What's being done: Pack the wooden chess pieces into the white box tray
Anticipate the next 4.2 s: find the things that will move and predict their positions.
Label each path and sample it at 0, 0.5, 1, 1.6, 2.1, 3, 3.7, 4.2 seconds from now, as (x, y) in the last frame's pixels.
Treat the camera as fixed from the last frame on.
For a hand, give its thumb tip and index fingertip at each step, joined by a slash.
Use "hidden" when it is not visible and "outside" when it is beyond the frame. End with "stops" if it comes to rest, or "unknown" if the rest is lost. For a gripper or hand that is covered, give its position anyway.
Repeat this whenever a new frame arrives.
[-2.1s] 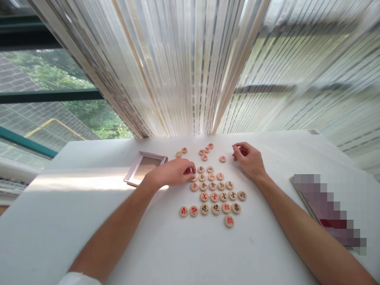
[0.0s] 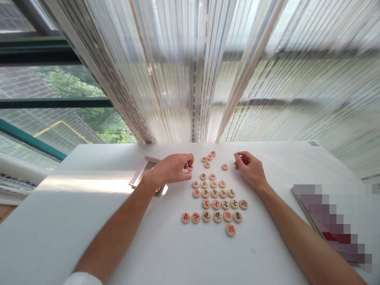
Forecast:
wooden chess piece with red chariot character: (189, 167) (191, 164) (196, 167) (205, 184) (196, 242) (199, 250) (205, 261) (200, 251)
left hand: (189, 172)/(189, 169) (192, 169)/(193, 168) (201, 175)/(196, 168) (208, 191)/(203, 182) (201, 243)/(199, 238) (198, 253)/(195, 246) (200, 270)/(205, 260) (198, 262)/(200, 246)
right hand: (235, 155)/(234, 156) (234, 155)/(234, 156) (234, 155)/(234, 156) (240, 153)/(239, 153) (202, 263)/(198, 246) (208, 259)/(198, 243) (199, 264)/(205, 262) (209, 252)/(200, 246)

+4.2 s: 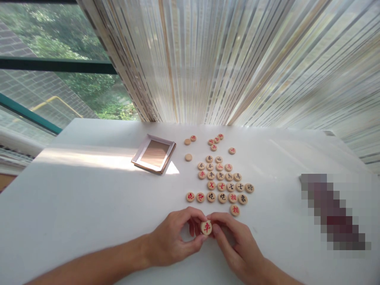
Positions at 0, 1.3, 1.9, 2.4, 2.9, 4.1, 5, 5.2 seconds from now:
wooden chess piece with red chariot character: (206, 227) (208, 235) (203, 233) (206, 226) (208, 231) (207, 224) (204, 230) (206, 226)
left hand: (203, 237)/(206, 223) (205, 234)/(203, 230) (201, 224)/(203, 227) (203, 229)/(207, 220) (204, 241)/(210, 227) (203, 234)/(211, 218) (203, 225)/(206, 227) (202, 226)/(210, 221)
right hand: (215, 229)/(207, 223) (208, 239)/(209, 239) (208, 240)/(207, 235) (209, 234)/(208, 223) (208, 233)/(210, 231) (212, 231)/(211, 223) (209, 236)/(208, 232) (211, 231)/(210, 228)

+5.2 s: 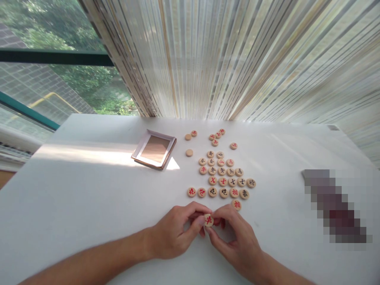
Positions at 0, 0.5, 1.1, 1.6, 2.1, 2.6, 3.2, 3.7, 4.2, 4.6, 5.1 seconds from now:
wooden chess piece with red chariot character: (208, 220) (208, 219) (207, 231) (208, 225) (206, 222) (206, 225) (197, 183) (189, 166) (189, 167) stops
left hand: (204, 220)/(212, 215) (206, 231)/(209, 214) (206, 238)/(211, 231) (204, 235)/(209, 220) (205, 233)/(207, 217) (205, 234)/(205, 219) (198, 192)/(199, 180) (190, 171)/(191, 163) (188, 172)/(191, 166) stops
right hand: (213, 226)/(212, 223) (213, 224)/(210, 218) (208, 229)/(216, 232) (217, 226)/(213, 222) (215, 225)/(210, 221) (217, 229)/(212, 224) (306, 182)/(304, 180) (284, 153)/(277, 154) (280, 154)/(270, 157) (277, 153)/(269, 157) (272, 155)/(265, 158)

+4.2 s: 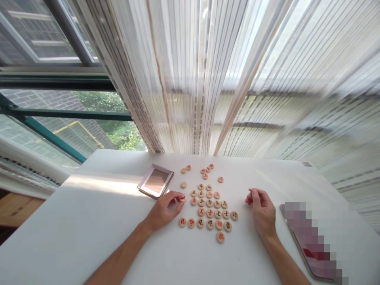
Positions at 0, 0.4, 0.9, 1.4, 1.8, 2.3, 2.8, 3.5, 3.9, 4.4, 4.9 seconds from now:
wooden chess piece with red chariot character: (182, 199) (182, 200) (184, 200) (184, 200) (185, 200) (186, 201) (189, 204) (191, 210) stops
left hand: (181, 203)/(184, 198) (182, 204)/(183, 200) (183, 204)/(184, 200) (183, 205)/(186, 198) (184, 206)/(186, 202) (185, 205)/(188, 203) (188, 210)/(189, 206) (185, 212)/(193, 213) (184, 217)/(192, 211) (184, 231)/(187, 217) (191, 231)/(189, 218)

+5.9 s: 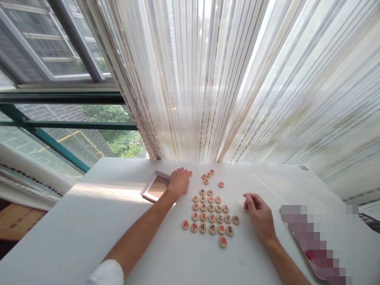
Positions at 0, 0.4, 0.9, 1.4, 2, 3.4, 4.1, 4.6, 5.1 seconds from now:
wooden chess piece with black elephant character: (186, 177) (186, 177) (188, 186) (193, 193) (210, 218) (204, 267) (205, 262) (203, 266) (205, 271)
left hand: (191, 178)/(189, 172) (191, 181)/(193, 177) (187, 186)/(191, 184) (193, 196)/(197, 192) (212, 216)/(212, 213) (204, 275)/(208, 265) (202, 272)/(208, 256) (207, 273)/(208, 263) (206, 265)/(209, 267)
right hand: (246, 195)/(244, 197) (245, 195)/(243, 197) (245, 194)/(243, 197) (246, 195)/(243, 197) (243, 209)/(239, 206) (205, 262)/(215, 270) (211, 270)/(211, 269) (209, 273)/(211, 273) (207, 273)/(212, 275)

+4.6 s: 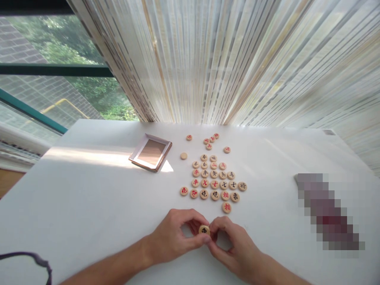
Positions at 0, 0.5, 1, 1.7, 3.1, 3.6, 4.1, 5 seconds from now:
wooden chess piece with black elephant character: (204, 231) (206, 236) (207, 226) (207, 233) (204, 226) (203, 223) (207, 233) (209, 226)
left hand: (208, 238)/(209, 228) (207, 231)/(210, 232) (201, 230)/(212, 218) (205, 242)/(212, 231) (203, 236)/(207, 221) (204, 236)/(206, 217) (206, 242)/(211, 230) (203, 233)/(210, 220)
right hand: (210, 237)/(213, 238) (208, 237)/(213, 239) (209, 231)/(212, 226) (207, 235)/(216, 233) (221, 238)/(201, 229) (224, 234)/(210, 225) (207, 233)/(207, 233) (215, 231)/(211, 226)

